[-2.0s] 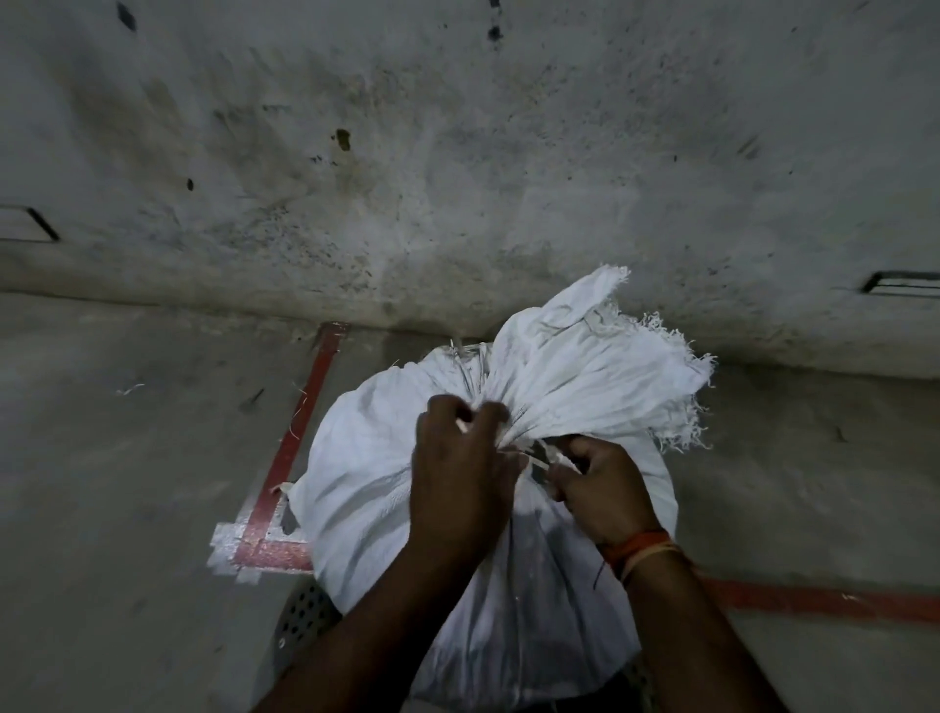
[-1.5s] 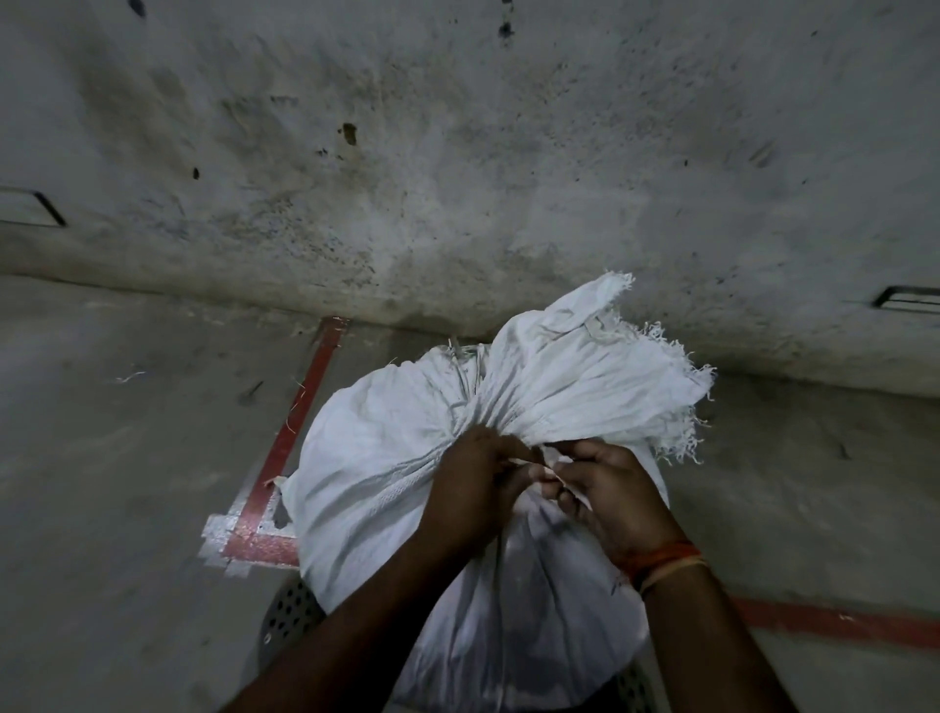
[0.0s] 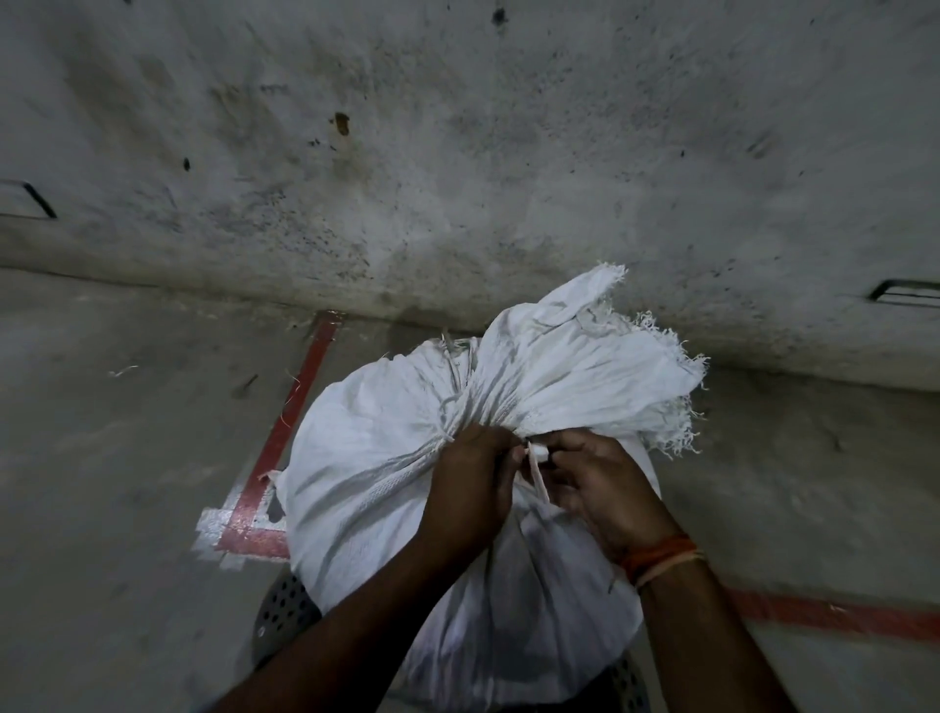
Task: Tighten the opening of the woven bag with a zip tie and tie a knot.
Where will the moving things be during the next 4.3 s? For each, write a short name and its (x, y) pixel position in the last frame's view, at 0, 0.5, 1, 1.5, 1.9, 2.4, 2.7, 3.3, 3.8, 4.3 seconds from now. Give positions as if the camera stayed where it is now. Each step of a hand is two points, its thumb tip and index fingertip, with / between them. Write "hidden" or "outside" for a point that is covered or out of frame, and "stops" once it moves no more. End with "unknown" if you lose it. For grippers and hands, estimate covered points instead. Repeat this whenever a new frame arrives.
white woven sack: (477, 488) (476, 491) (463, 518) (460, 503) (467, 494) stops
white zip tie strip: (535, 456) (517, 457) (485, 479) (477, 448) (478, 443) (489, 450) stops
left hand: (517, 448)/(518, 455) (508, 434)/(496, 431) (487, 486)/(479, 478) (472, 452)/(474, 426) (475, 447)/(479, 422) (462, 438)/(485, 425) (459, 440)/(483, 427) (464, 434)/(484, 423) (458, 441)/(484, 426) (462, 439)/(481, 418)
right hand: (551, 461)/(527, 451) (536, 460)/(533, 461) (507, 493)/(511, 496) (521, 521)/(517, 525) (490, 493)/(479, 481) (508, 468)/(515, 476) (514, 465)/(525, 474) (511, 461)/(522, 472) (488, 462)/(489, 433) (484, 456)/(481, 431)

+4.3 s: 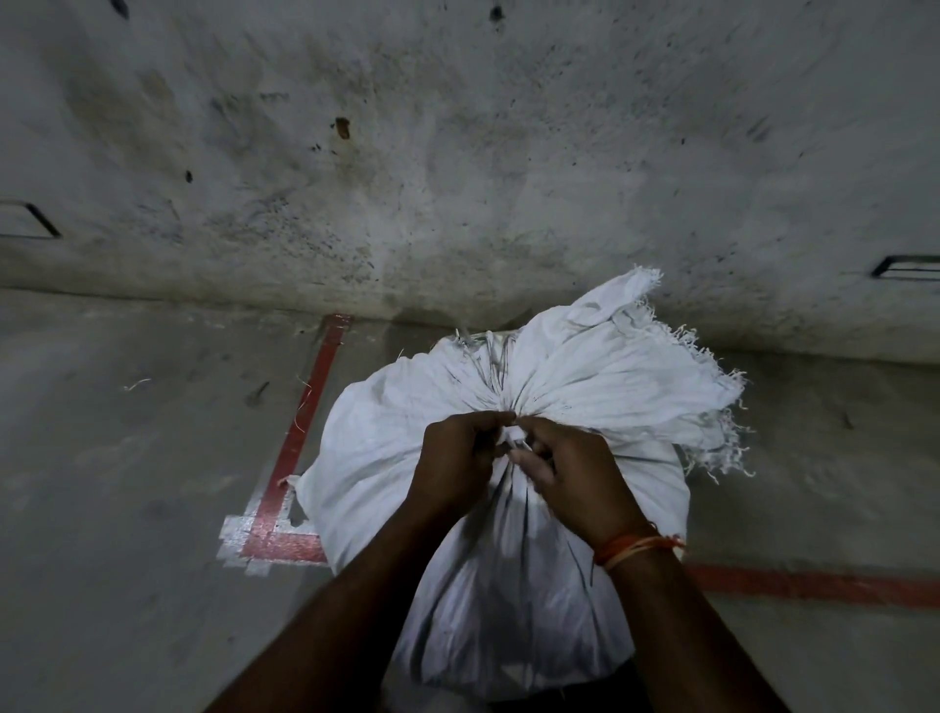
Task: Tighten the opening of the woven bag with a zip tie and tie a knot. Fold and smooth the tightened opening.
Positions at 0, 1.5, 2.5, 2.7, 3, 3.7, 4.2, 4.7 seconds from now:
white woven sack: (502, 482) (510, 466) (545, 408) (541, 424) (538, 422) (540, 442) (522, 437) (498, 466)
white zip tie strip: (513, 437) (507, 460) stops
left hand: (488, 433)/(505, 411) (524, 373)/(500, 347) (651, 94)/(633, 102) (618, 98)/(615, 132) (542, 110)/(535, 138) (639, 375)/(590, 144) (575, 278)/(517, 222) (588, 304)/(540, 319)
right hand: (512, 449)/(507, 424) (645, 359)/(664, 391) (649, 116)/(591, 154) (630, 138)/(586, 161) (649, 117)/(689, 142) (599, 115)/(558, 172) (669, 63)/(592, 148) (585, 185)/(608, 277)

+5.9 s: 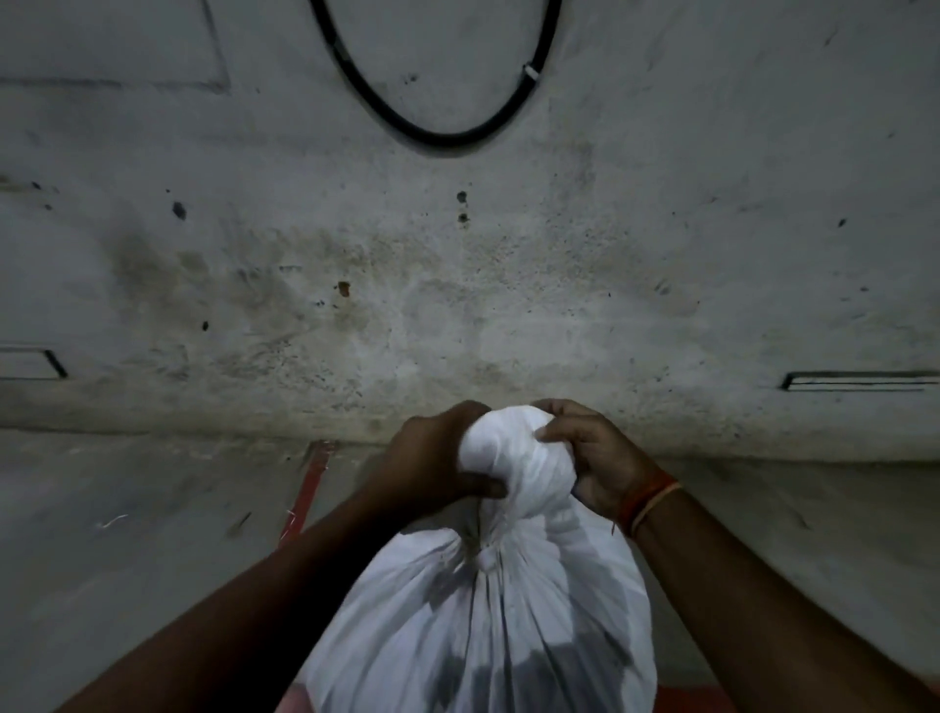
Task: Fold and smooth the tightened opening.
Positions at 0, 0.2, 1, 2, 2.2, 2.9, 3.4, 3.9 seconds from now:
white woven sack: (485, 581) (486, 582) (483, 599) (488, 610) (485, 608) (486, 609) (477, 613) (481, 616)
left hand: (509, 494)/(494, 415) (507, 496)/(490, 430) (479, 462)/(494, 484) (473, 498)/(466, 501) (473, 499)/(473, 515) (469, 505)/(466, 529) (453, 698)/(440, 537) (454, 603)/(433, 523)
right hand: (535, 442)/(522, 421) (536, 437)/(527, 448) (553, 466)/(552, 450) (540, 473)/(554, 495) (513, 565)/(489, 500) (473, 615)/(481, 519) (515, 693)/(491, 527) (512, 605)/(502, 516)

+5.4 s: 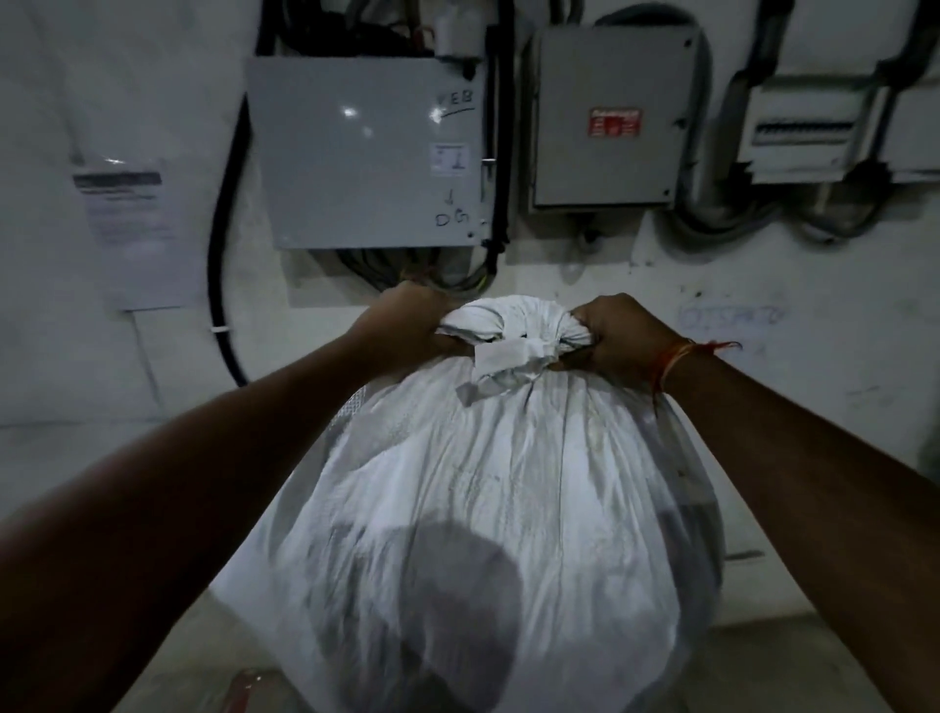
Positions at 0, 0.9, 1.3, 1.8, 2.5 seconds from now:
white woven sack: (485, 522) (927, 440) outside outside (809, 679)
white zip tie strip: (514, 368) outside outside outside (832, 675)
left hand: (477, 347)/(449, 326) (927, 318)/(861, 311) outside/(903, 349) (894, 455)/(864, 440) (777, 656)/(770, 638)
right hand: (547, 367)/(568, 348) outside outside (926, 462)/(915, 451) (839, 666)/(822, 650)

